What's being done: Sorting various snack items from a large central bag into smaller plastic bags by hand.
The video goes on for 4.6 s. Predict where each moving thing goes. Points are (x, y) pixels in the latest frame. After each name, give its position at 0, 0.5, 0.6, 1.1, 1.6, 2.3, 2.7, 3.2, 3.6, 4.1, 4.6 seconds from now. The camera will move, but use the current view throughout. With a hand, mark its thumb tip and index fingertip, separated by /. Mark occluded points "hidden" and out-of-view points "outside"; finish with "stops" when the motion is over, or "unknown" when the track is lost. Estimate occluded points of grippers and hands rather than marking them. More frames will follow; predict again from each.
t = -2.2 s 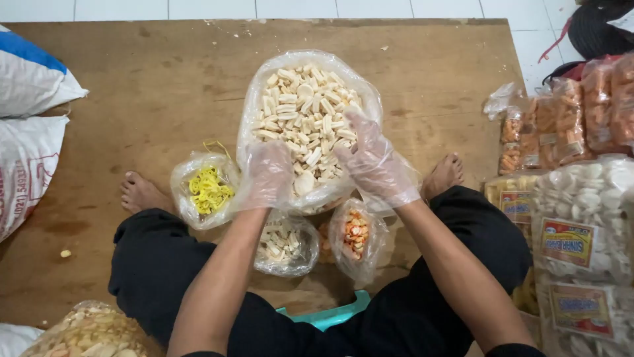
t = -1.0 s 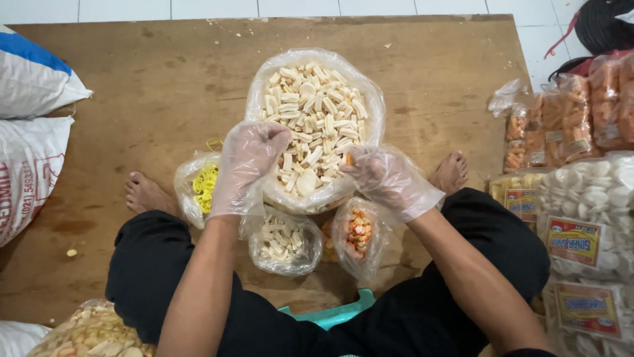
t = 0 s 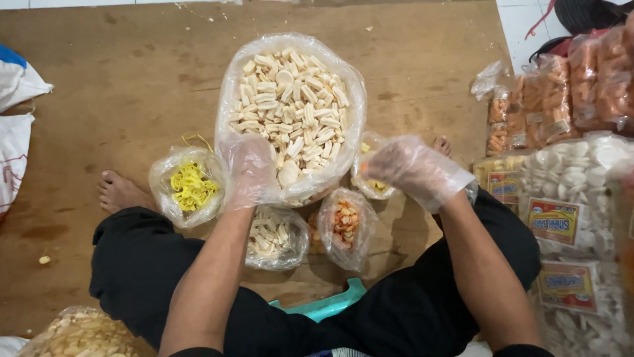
small orange snack piece: hidden hidden hidden (291, 153) (299, 146) (312, 137) (340, 160) hidden hidden hidden hidden
left hand: (287, 159)/(294, 163) (236, 143)/(250, 143) (242, 149)/(246, 131) (293, 165)/(294, 163) (284, 158)/(291, 150) (232, 123)/(240, 125) (258, 151)/(260, 157) (260, 158)/(266, 163) (274, 159)/(267, 156) (267, 150)/(263, 155) (266, 148)/(267, 158)
right hand: (403, 178)/(388, 179) (342, 193)/(337, 175) (323, 182)/(321, 164) (290, 167)/(291, 152) (271, 155)/(270, 152) (306, 143)/(305, 140) (316, 162)/(320, 175) (352, 226)/(332, 216) (353, 228)/(332, 219) (337, 223)/(319, 219) (315, 192)/(305, 176)

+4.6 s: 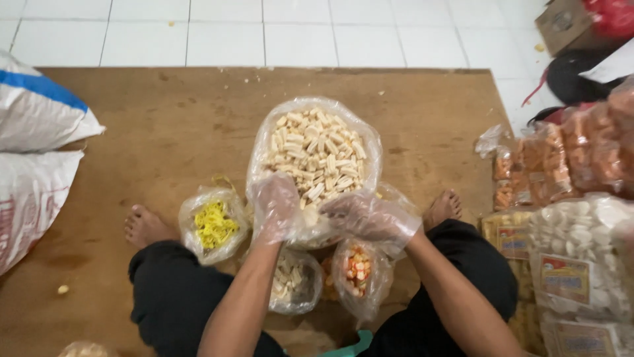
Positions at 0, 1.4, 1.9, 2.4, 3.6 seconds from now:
small orange snack piece: hidden (298, 179) (326, 161) (381, 230) hidden
left hand: (284, 186)/(284, 195) (280, 179)/(287, 183) (286, 189)/(288, 196) (282, 194)/(281, 195) (311, 170)/(312, 171)
right hand: (333, 226)/(323, 211) (297, 197)/(300, 194) (320, 166)/(322, 163) (386, 233)/(373, 227) (315, 199)/(336, 200)

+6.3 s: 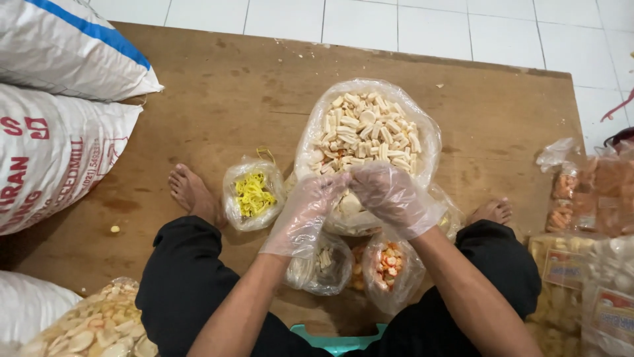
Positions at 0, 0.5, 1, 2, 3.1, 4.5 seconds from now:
small orange snack piece: hidden (356, 180) (370, 186) (398, 199) hidden hidden
left hand: (350, 176)/(340, 194) (311, 202)/(351, 182) (355, 187)/(359, 186) (386, 194)/(386, 199) (314, 164)/(314, 163) (353, 177)/(349, 186)
right hand: (354, 187)/(362, 195) (363, 178)/(363, 177) (394, 183)/(352, 180) (388, 207)/(406, 211) (369, 214)/(374, 213) (374, 203)/(365, 172)

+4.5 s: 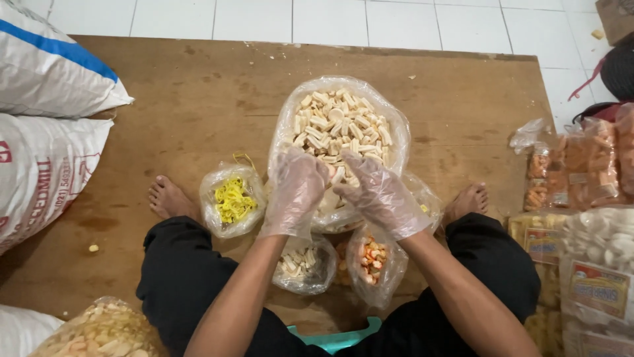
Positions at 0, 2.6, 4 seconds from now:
left hand: (326, 172)/(323, 182) (328, 197)/(328, 201) (310, 218)/(311, 220)
right hand: (350, 197)/(338, 166) (350, 187)/(333, 191) (321, 214)/(312, 207)

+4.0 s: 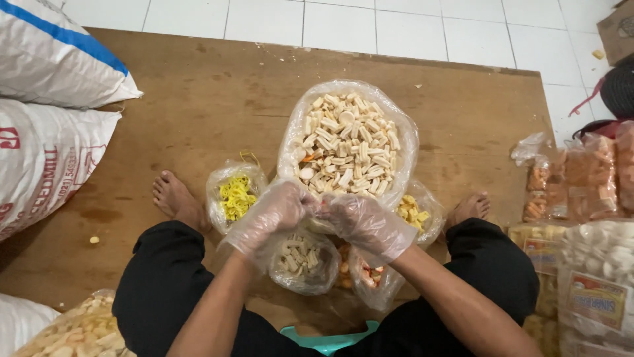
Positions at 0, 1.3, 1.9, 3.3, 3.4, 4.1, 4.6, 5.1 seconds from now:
orange and white snack piece: (309, 159) hidden (329, 165) (379, 195) (386, 214) hidden hidden hidden
left hand: (316, 218)/(317, 221) (313, 171)/(309, 172) (328, 165)/(329, 165) (344, 179)/(340, 180) (350, 177)/(346, 177) (361, 176)/(358, 177) (370, 188)/(369, 187) (311, 183)/(306, 187)
right hand: (327, 215)/(319, 208) (392, 254)/(386, 234) (362, 204)/(357, 193) (365, 210)/(358, 195) (376, 231)/(364, 217) (403, 212)/(397, 202) (381, 191)/(379, 176) (434, 204)/(427, 191)

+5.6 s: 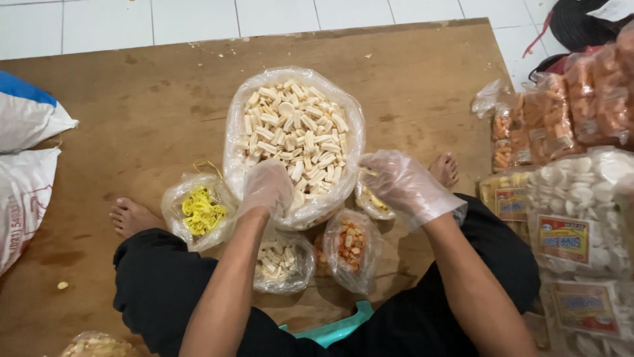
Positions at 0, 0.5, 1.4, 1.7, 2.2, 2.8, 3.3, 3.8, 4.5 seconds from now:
left hand: (289, 195)/(285, 197) (267, 180)/(267, 185) (245, 225)/(246, 234) (241, 227)/(241, 235) (247, 218)/(244, 229) (265, 196)/(263, 197) (277, 192)/(272, 195) (266, 191)/(267, 199) (277, 204)/(274, 202)
right hand: (363, 179)/(356, 169) (313, 178)/(311, 173) (279, 192)/(280, 181) (270, 188)/(274, 173) (292, 185)/(290, 183) (318, 164)/(305, 141) (384, 165)/(379, 156) (385, 182)/(380, 161) (356, 176)/(346, 180)

